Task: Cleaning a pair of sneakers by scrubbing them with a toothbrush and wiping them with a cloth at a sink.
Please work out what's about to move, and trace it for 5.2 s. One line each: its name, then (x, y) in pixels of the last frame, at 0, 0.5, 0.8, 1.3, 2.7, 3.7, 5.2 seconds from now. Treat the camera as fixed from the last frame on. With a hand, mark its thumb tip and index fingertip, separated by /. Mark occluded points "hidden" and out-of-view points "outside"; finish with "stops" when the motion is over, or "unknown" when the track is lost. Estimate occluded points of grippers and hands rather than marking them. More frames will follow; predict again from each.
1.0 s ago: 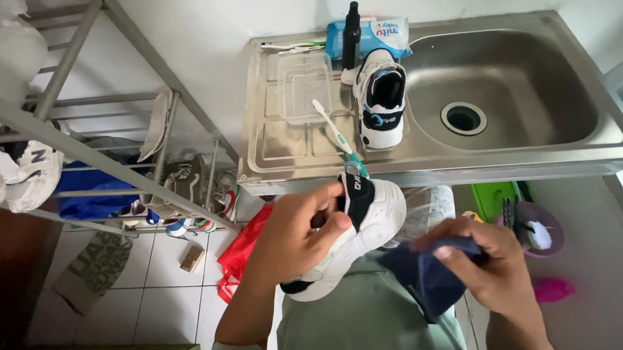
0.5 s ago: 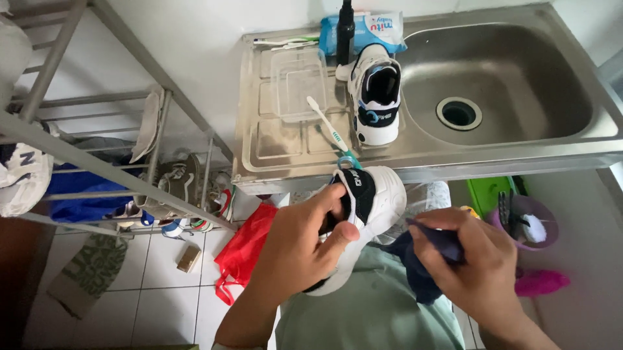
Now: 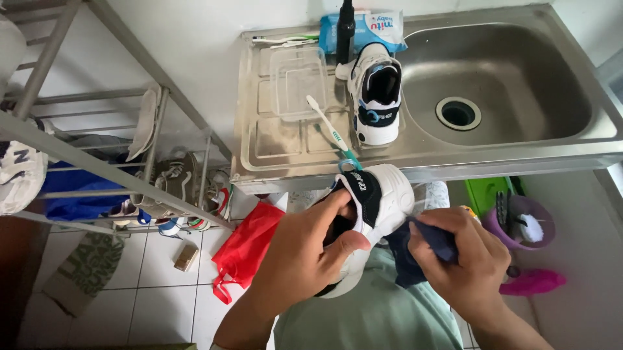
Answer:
white and black sneaker: (362, 220) (372, 215) (372, 212) (373, 203) (370, 245) (353, 266) (337, 169)
dark navy cloth: (421, 251) (418, 247) (418, 248) (419, 249) (437, 238) (418, 242) (292, 271)
left hand: (368, 238)/(352, 213) (379, 243)/(362, 218) (380, 243)/(364, 220) (393, 254)/(384, 218) (362, 255)/(346, 253) (362, 231)/(360, 238) (308, 160)/(315, 136)
right hand: (415, 224)/(424, 221) (416, 220)/(430, 223) (414, 220)/(423, 219) (418, 222)/(428, 218) (423, 200)/(426, 201) (416, 241)/(417, 232) (345, 241)/(347, 173)

